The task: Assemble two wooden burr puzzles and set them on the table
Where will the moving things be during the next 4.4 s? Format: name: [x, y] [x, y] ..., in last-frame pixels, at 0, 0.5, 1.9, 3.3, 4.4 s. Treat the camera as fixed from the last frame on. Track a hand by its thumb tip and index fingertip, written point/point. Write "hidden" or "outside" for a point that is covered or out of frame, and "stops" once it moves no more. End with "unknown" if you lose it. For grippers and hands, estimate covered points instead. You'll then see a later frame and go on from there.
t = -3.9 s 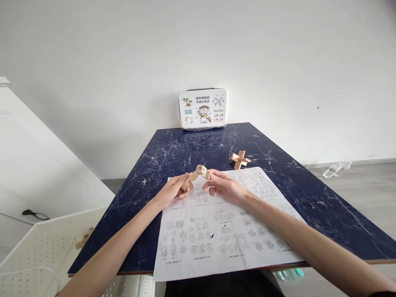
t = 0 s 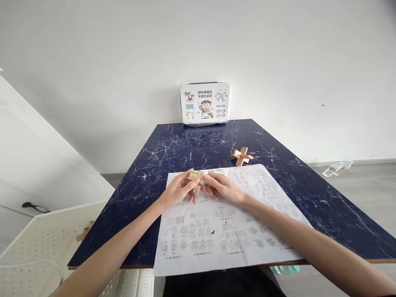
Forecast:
notched wooden puzzle piece: [197, 176] [197, 177] [188, 170] [194, 168] [194, 167]
notched wooden puzzle piece: [197, 182] [198, 184] [188, 174] [194, 174] [194, 174]
notched wooden puzzle piece: hidden hidden [196, 191] [203, 174] hidden
left hand: [200, 179]/[202, 183] [205, 194]/[203, 173] [191, 170]/[194, 171] [201, 184]/[195, 165] [201, 183]/[194, 163]
right hand: [205, 176]/[208, 189] [205, 174]/[206, 189] [197, 196]/[198, 188] [204, 175]/[203, 178] unknown

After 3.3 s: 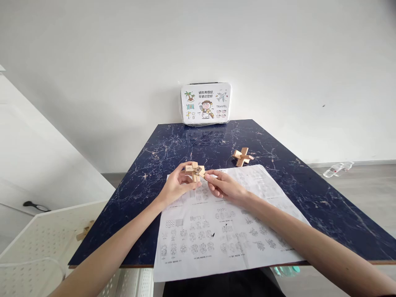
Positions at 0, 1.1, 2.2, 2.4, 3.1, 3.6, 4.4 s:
notched wooden puzzle piece: [194, 168] [194, 167] [192, 166] [193, 166] [195, 171] [196, 174] [197, 179]
notched wooden puzzle piece: [195, 174] [195, 174] [192, 172] [192, 172] [195, 174] [198, 179] [198, 184]
left hand: [201, 184]/[196, 165] [201, 183]/[195, 163] [199, 180]/[192, 161] [198, 180]/[192, 161] [201, 182]/[194, 162] [204, 188]/[197, 172] [206, 195]/[201, 177]

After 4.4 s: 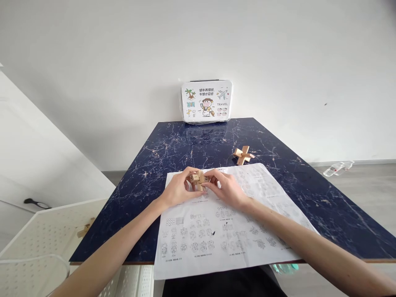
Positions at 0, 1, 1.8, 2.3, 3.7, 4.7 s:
notched wooden puzzle piece: [197, 177] [199, 177] [231, 161] [228, 163] stops
notched wooden puzzle piece: [199, 181] [200, 181] [230, 163] stops
notched wooden puzzle piece: [203, 180] [199, 179] [231, 162] [228, 163] stops
left hand: [206, 193]/[201, 175] [204, 192]/[202, 167] [200, 181]/[200, 177] [198, 178]/[199, 180] [190, 187]/[182, 190] [191, 186]/[183, 192]
right hand: [204, 183]/[205, 180] [207, 174]/[209, 184] [227, 164]/[225, 166] [204, 176]/[205, 183] [202, 177]/[203, 185] [202, 178]/[204, 186]

